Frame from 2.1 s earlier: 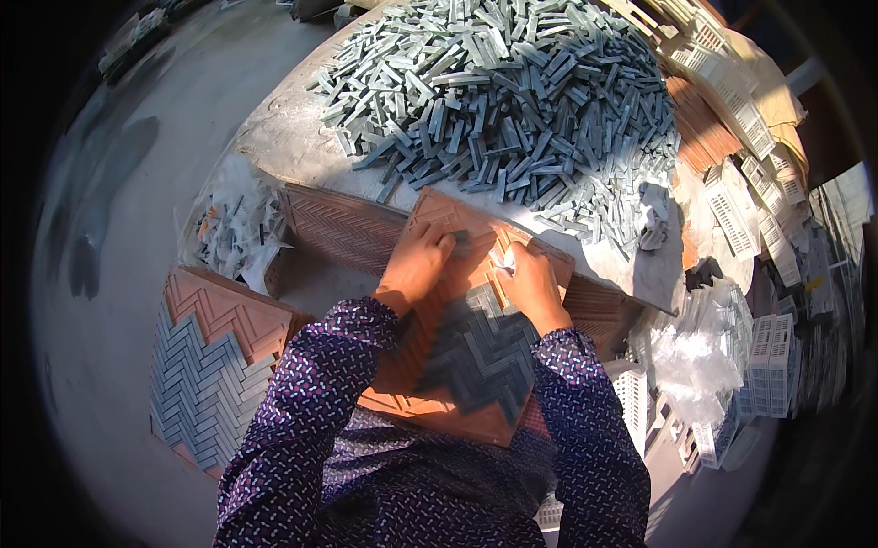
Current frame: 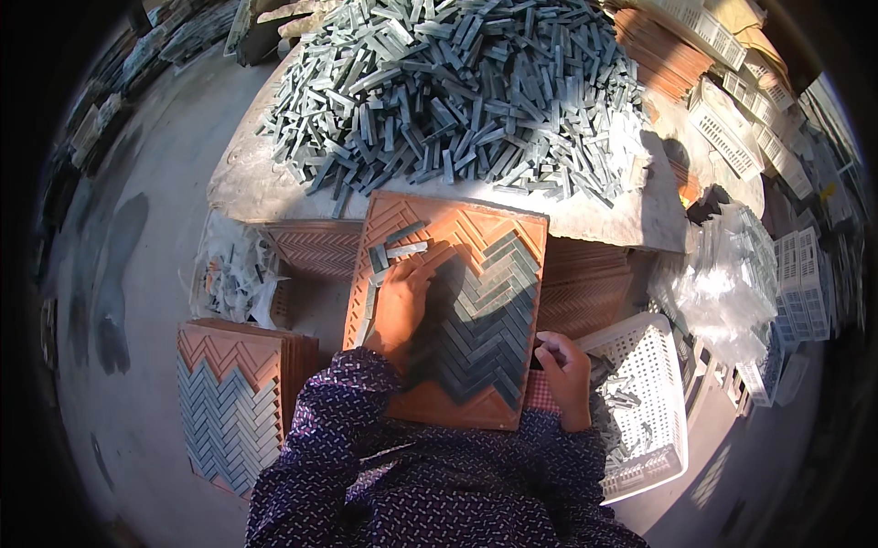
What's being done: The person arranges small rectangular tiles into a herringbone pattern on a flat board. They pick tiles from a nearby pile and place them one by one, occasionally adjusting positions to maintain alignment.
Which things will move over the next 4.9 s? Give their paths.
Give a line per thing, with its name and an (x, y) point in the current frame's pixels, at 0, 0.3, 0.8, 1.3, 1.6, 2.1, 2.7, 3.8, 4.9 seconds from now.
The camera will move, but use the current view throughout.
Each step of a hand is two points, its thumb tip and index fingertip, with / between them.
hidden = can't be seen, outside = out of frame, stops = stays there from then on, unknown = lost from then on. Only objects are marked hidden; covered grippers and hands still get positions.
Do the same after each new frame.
small gray rectangular tile: hidden hidden hidden hidden hidden hidden hidden (410, 253) (387, 243)
left hand: (426, 284)/(430, 272) (431, 285)/(437, 275) (400, 240)/(397, 223) (423, 257)/(417, 236) (438, 269)/(433, 250) (437, 268)/(440, 242) (397, 281)/(396, 276) (400, 258)/(398, 248) (394, 243)/(393, 235)
right hand: (538, 350)/(539, 335) (490, 308)/(490, 297) (432, 249)/(431, 237) (480, 252)/(481, 246) (477, 256)/(480, 251) (493, 290)/(488, 279) (475, 249)/(461, 235) (541, 379)/(542, 367) (543, 377)/(543, 366)

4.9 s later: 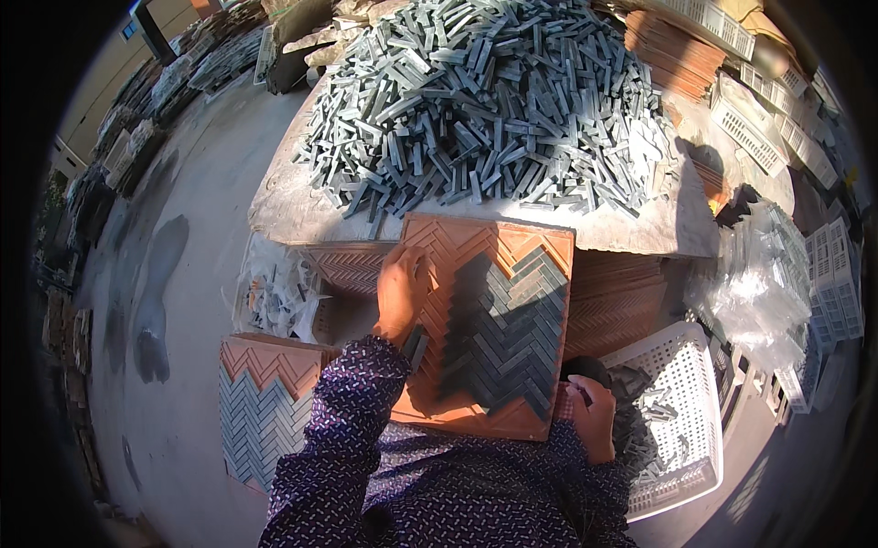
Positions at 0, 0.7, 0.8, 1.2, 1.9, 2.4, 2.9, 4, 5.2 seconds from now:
small gray rectangular tile: (418, 263) (417, 264) (422, 260) (456, 242) (467, 238) (478, 251) hidden hidden hidden
small gray rectangular tile: hidden hidden hidden hidden hidden hidden (432, 270) (435, 264) (397, 287)
left hand: (426, 263)/(424, 255) (422, 267)/(418, 256) (428, 264)/(425, 252) (459, 242)/(457, 233) (476, 243)/(478, 232) (480, 257)/(482, 243) (491, 273)/(492, 267) (432, 276)/(424, 265) (406, 291)/(402, 287)

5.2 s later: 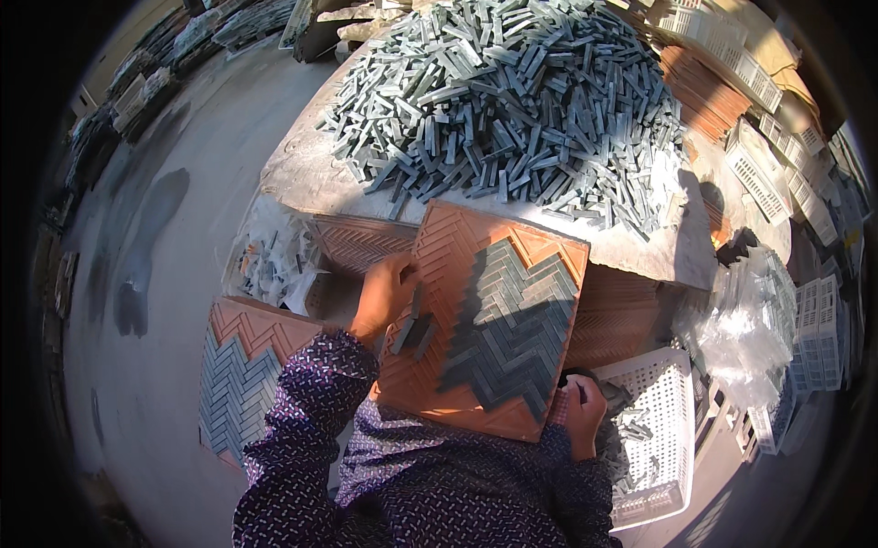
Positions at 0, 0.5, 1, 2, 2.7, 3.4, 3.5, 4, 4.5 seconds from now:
small gray rectangular tile: (403, 334) (415, 332) (403, 338) (408, 339) (401, 373) (408, 366) (411, 364) (412, 366) hidden
small gray rectangular tile: (424, 341) (424, 341) (424, 341) (424, 341) (424, 341) (408, 334) (406, 338) (412, 350) (413, 360)
left hand: (418, 276)/(414, 271) (415, 355)/(408, 330) (392, 341)/(394, 334) (402, 358)/(395, 342) (384, 378)/(383, 373) (394, 372)/(393, 366) (398, 370)/(396, 364) (397, 368)/(399, 362) (401, 366)/(405, 360)
right hand: (572, 383)/(571, 378) (434, 349)/(442, 319) (431, 360)/(426, 357) (430, 372)/(424, 364) (443, 373)/(439, 364) (422, 340)/(416, 334) (421, 338)/(416, 331) (428, 345)/(426, 337) (431, 360)/(426, 347)

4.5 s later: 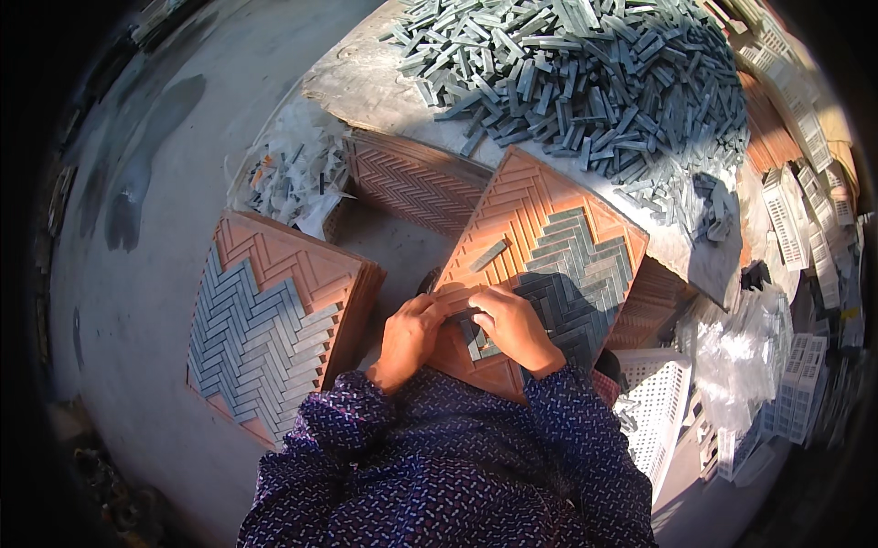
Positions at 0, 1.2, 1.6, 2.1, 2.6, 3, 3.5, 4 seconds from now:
small gray rectangular tile: (488, 255) (472, 296) (464, 302) (448, 307) stops
left hand: (440, 318)/(446, 312) (456, 349)/(465, 318) (449, 354)/(461, 327) (428, 322)/(430, 306) (428, 314)/(429, 304) stops
right hand: (476, 317)/(474, 302) (490, 298)/(487, 287) (479, 304)/(477, 293) (473, 307)/(469, 296) (468, 299)/(470, 295) (467, 298)/(470, 293) (474, 308)/(477, 304) (598, 362)/(600, 357)

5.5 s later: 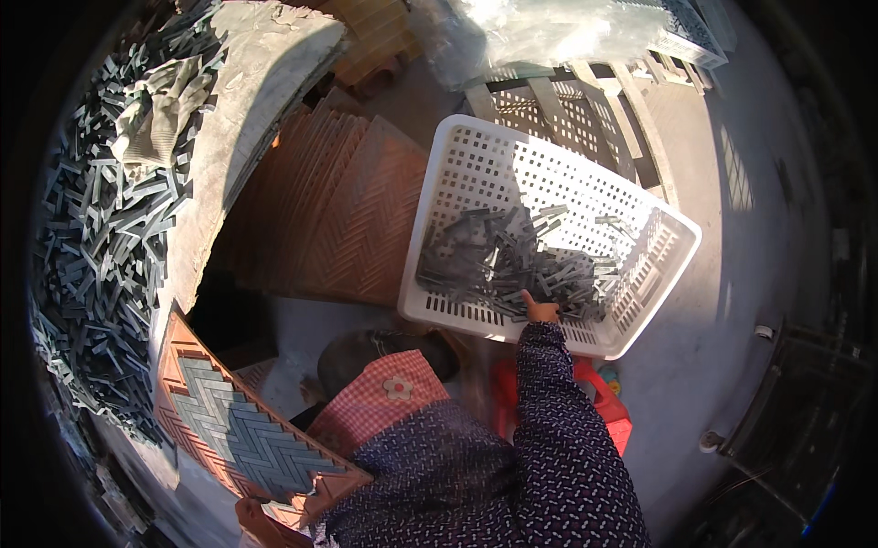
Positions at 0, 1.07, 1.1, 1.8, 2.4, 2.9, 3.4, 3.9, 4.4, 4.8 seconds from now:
orange herringbone template board: (247, 430) (243, 430) (244, 430) (245, 426) (246, 425) (247, 425) (247, 422) (235, 447) (232, 447) (252, 418)
handful of gray tiles: hidden hidden hidden hidden hidden (529, 311) (559, 288) (364, 325) (213, 416) (210, 412)
left hand: (250, 501)/(252, 505) (251, 499)/(252, 506) (251, 499)/(253, 506) (253, 501)/(254, 505) (256, 500)/(257, 504) (258, 500)/(259, 503) (261, 495)/(262, 495) (273, 490)/(266, 488) (274, 511)/(270, 509) (267, 491)/(267, 478)
right hand: (517, 293)/(553, 309) (515, 321)/(527, 293) (515, 322)/(528, 293) (512, 323)/(527, 296) (508, 326)/(521, 298) (519, 326)/(524, 303) (547, 281)/(546, 271) (363, 342)/(347, 297) (233, 427)/(194, 411) (394, 316)/(392, 310)

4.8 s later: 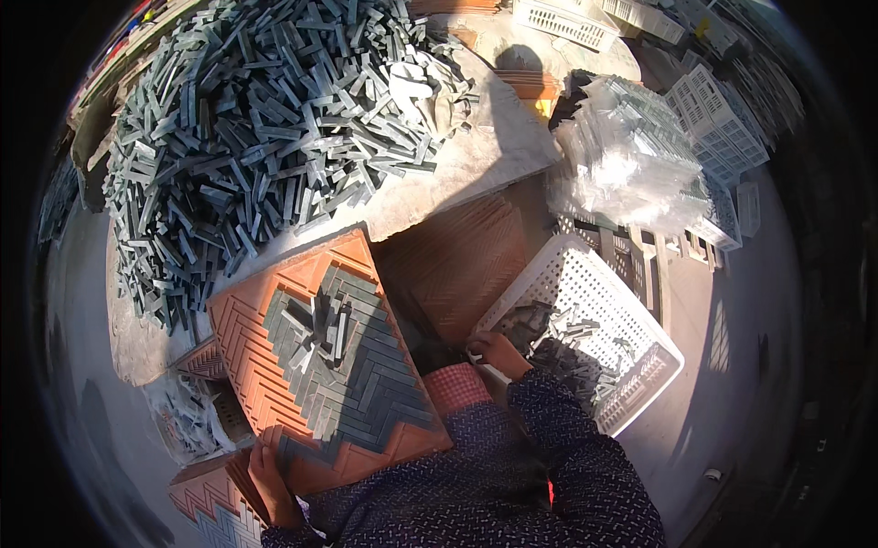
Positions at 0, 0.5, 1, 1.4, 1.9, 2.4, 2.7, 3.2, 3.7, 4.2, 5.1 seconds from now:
orange herringbone template board: (327, 364) (313, 369) (323, 358) (328, 370) (324, 359) (322, 365) (303, 367) (296, 371) (302, 368) (309, 368) (324, 363)
left hand: (260, 447)/(263, 435) (246, 454)/(250, 462) (263, 454)/(265, 465) (273, 459)/(277, 465) (271, 436)/(280, 428) (248, 440)/(256, 446) (229, 439)/(241, 438) (231, 433)/(240, 429) (232, 450)/(233, 438) (238, 446)/(244, 437) (250, 445)/(259, 436)
right hand: (471, 348)/(468, 344) (434, 383)/(432, 380) (437, 370)/(435, 366) (446, 341)/(444, 333) (404, 406)/(377, 396) (523, 395)/(525, 389) (508, 359)/(513, 351) (506, 360)/(511, 352) (506, 375)/(507, 359) (501, 379)/(510, 363) (504, 382)/(508, 367)

